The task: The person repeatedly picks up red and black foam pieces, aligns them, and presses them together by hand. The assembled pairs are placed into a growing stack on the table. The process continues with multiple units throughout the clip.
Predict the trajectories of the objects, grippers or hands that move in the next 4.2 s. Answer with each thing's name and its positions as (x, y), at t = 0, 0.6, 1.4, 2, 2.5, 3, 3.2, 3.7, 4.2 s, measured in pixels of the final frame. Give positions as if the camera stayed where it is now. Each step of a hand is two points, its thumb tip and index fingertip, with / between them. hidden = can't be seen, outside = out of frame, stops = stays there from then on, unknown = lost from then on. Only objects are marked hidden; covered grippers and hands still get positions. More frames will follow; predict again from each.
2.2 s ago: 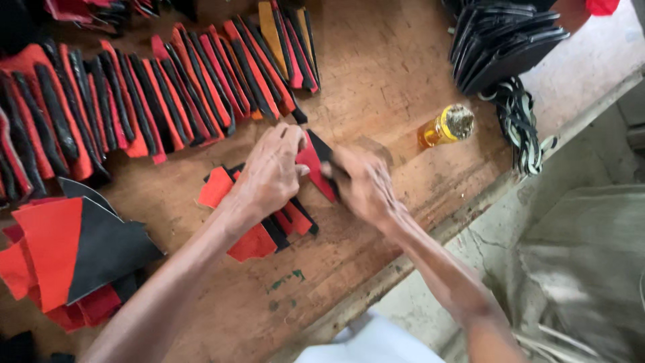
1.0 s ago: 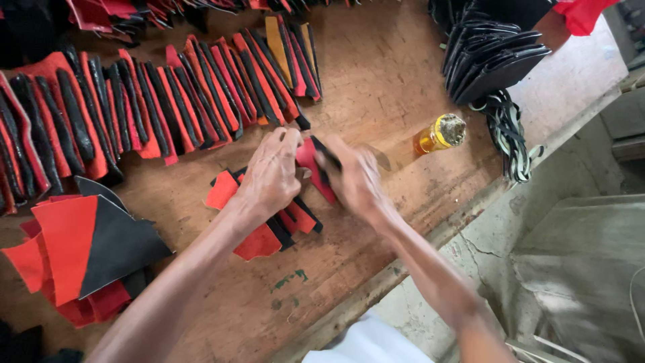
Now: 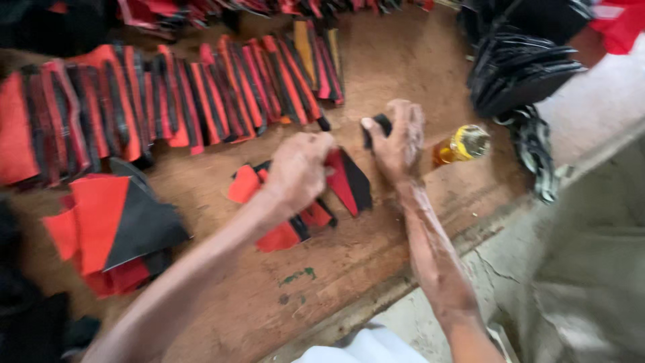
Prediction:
crimson and black joined panel: (348, 179) (130, 217) (117, 211) stops
small stack of red and black pieces: (282, 214) (282, 214) (282, 207) (283, 213) (272, 220) (255, 229) stops
orange-red foam piece: hidden hidden hidden (328, 145) (316, 167) (294, 178) (237, 129) (261, 163) (261, 169)
tapered black foam piece: hidden hidden hidden (347, 143) (279, 228) (322, 165) (258, 275) (298, 159) (291, 164)
left hand: (335, 170)/(330, 149) (139, 178)/(139, 156) (272, 204)/(260, 167) (278, 206)/(272, 174) (280, 168)/(296, 153) (268, 173)/(287, 165) (227, 134)/(235, 117) (262, 148)/(262, 125) (264, 142)/(270, 131)
right hand: (368, 121)/(389, 110) (366, 115)/(378, 101) (288, 179)/(289, 166) (340, 122)/(331, 114) (288, 241)/(289, 222) (298, 237)/(274, 220) (291, 280)/(273, 274) (294, 141)/(299, 112) (284, 138)/(286, 115)

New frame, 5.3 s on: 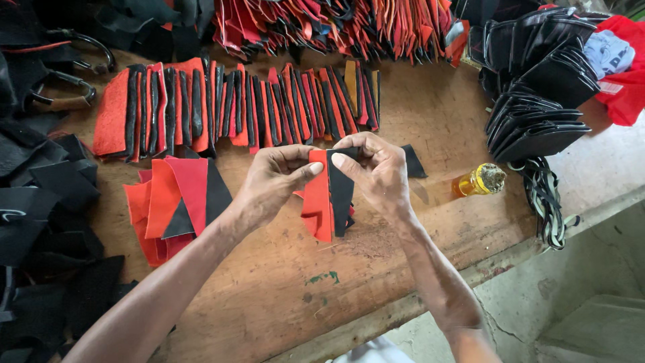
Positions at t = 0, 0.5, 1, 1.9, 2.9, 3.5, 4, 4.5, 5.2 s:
orange-red foam piece: (316, 189) (315, 191) (312, 187) (309, 185) (315, 181) (315, 179) (321, 168) (319, 170) (314, 152)
tapered black foam piece: (341, 187) (338, 190) (336, 187) (333, 186) (340, 181) (338, 178) (346, 168) (343, 172) (339, 147)
left hand: (320, 168)/(327, 159) (321, 167)/(328, 159) (319, 167)/(324, 155) (316, 173)/(321, 153) (321, 175)/(325, 141) (324, 171)/(323, 144) (324, 177)/(328, 154) (321, 176)/(325, 156) (318, 169)/(322, 147)
right hand: (336, 158)/(339, 148) (334, 160)/(336, 153) (335, 171)/(343, 145) (333, 170)/(334, 163) (339, 175)/(332, 159) (333, 170)/(337, 166) (341, 178)/(340, 163) (339, 181)/(336, 170) (337, 174)/(341, 175)

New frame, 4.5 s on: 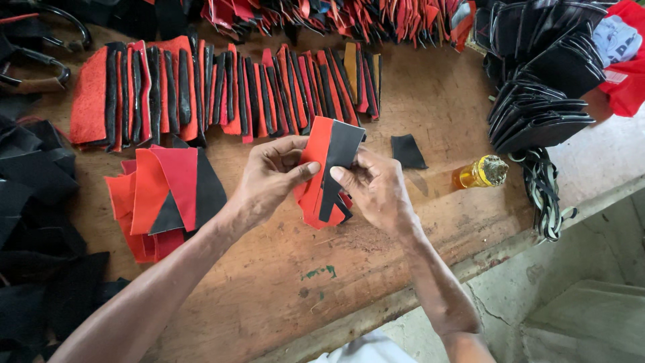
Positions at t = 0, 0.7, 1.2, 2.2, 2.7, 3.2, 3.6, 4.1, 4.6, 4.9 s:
orange-red foam piece: (314, 158) (309, 140) (308, 137) (306, 137) (295, 133) stops
tapered black foam piece: (340, 161) (336, 135) (337, 132) (333, 132) (319, 125) (322, 121) (319, 119) (320, 122) (316, 122) (315, 120)
left hand: (316, 165)/(321, 143) (314, 158)/(317, 134) (316, 170)/(321, 135) (318, 171)/(322, 158) (311, 174)/(318, 155) (312, 175)/(312, 163) (313, 176)/(316, 165) (313, 168)/(316, 164) (312, 179)/(314, 167) (313, 178)/(315, 164)
right hand: (335, 170)/(332, 158) (333, 163)/(337, 164) (334, 162)/(333, 157) (334, 167)/(337, 165) (330, 173)/(329, 167) (333, 171)/(334, 173) stops

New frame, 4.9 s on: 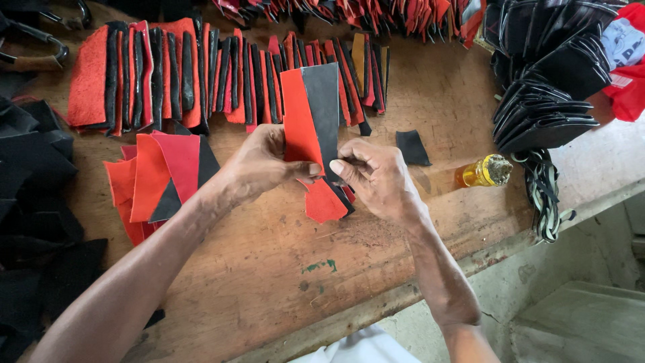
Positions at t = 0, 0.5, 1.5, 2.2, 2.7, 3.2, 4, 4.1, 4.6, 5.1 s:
orange-red foam piece: (299, 121) (297, 121) (270, 123) (270, 125) (271, 134) (291, 141) (288, 149) (288, 149) (291, 163) (289, 163)
tapered black foam piece: (324, 111) (322, 111) (289, 108) (290, 111) (292, 122) (314, 136) (309, 141) (309, 142) (313, 156) (311, 156)
left hand: (318, 170)/(321, 157) (319, 168)/(319, 154) (293, 161)/(295, 142) (297, 161)/(295, 143) (293, 158)/(295, 147) (298, 165)/(306, 165) (293, 150)/(303, 142) (295, 150)/(304, 143) (293, 157)/(307, 141) (296, 156)/(307, 140)
right hand: (333, 165)/(339, 165) (331, 165)/(337, 165) (304, 160)/(305, 154) (307, 154)/(309, 150) (308, 162)/(313, 156) (312, 158)/(311, 150) (312, 154)/(310, 152) (313, 155)/(311, 151) (311, 157)/(303, 150) (308, 159)/(309, 159)

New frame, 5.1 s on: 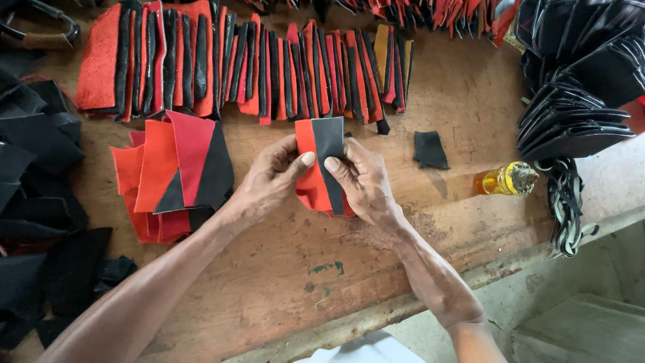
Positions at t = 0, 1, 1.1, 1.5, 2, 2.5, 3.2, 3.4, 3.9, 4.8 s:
small black scrap: (429, 150) (429, 150) (429, 150) (429, 150) (429, 150) (429, 150) (429, 150) (436, 151) (436, 229) (443, 222)
orange-red foam piece: (307, 162) (310, 161) (308, 162) (313, 167) (314, 170) (312, 178) (329, 172) (397, 206) (415, 207) (412, 208)
tapered black foam piece: (331, 156) (335, 157) (333, 159) (338, 165) (337, 167) (332, 173) (353, 168) (421, 207) (431, 210) (428, 206)
left hand: (315, 156)/(327, 138) (317, 160)/(325, 147) (317, 160)/(325, 146) (318, 159)/(330, 150) (317, 160)/(327, 147) (316, 155)/(322, 155) (336, 194)/(324, 162) (392, 225)/(384, 190) (389, 252)/(410, 225) (381, 252)/(399, 235)
right hand: (328, 159)/(328, 159) (332, 155)/(326, 149) (331, 157)/(325, 152) (336, 154)/(330, 146) (335, 154)/(334, 153) (331, 157)/(330, 149) (393, 139)/(402, 116) (421, 156)/(445, 137) (425, 227)/(430, 220) (421, 202)/(428, 203)

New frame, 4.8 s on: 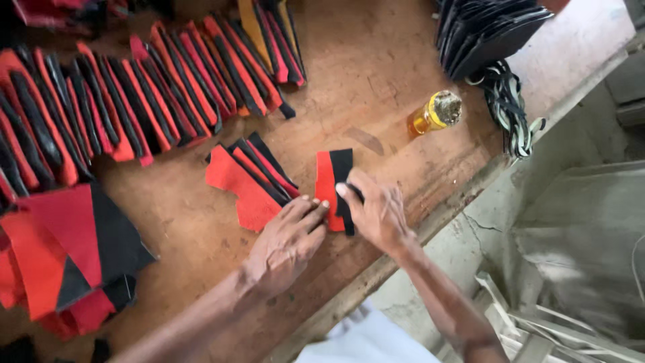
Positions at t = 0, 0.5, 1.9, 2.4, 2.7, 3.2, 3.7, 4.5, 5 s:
small black scrap: (351, 195) (347, 230) (305, 155) stops
small stack of red and black pieces: (252, 182) (252, 182) (252, 182) (252, 182) (235, 203) (220, 223) (226, 234) (186, 268) (186, 268)
orange-red foam piece: (326, 187) (326, 186) (100, 260) (22, 282) stops
tapered black foam piece: (343, 176) (344, 178) (137, 239) (50, 252) stops
crimson foam piece: hidden hidden hidden hidden hidden (240, 156) (263, 134) (169, 184) (221, 204)
tapered black foam piece: hidden hidden hidden hidden hidden (247, 137) (278, 115) (255, 287) (247, 186)
left hand: (314, 243)/(326, 218) (313, 238)/(324, 219) (127, 235)/(100, 210) (197, 208)/(175, 172) (216, 194)/(196, 158) (213, 195)/(189, 197) (234, 192)/(215, 161) (161, 152)/(175, 140) (208, 174)/(214, 159)
right hand: (333, 175)/(343, 173) (346, 222)/(358, 229) (294, 195)/(294, 169) (247, 157)/(251, 123) (242, 173)/(237, 156) (249, 151)/(251, 141) (273, 135)/(274, 119) (253, 276)/(248, 263) (237, 166)/(234, 151)

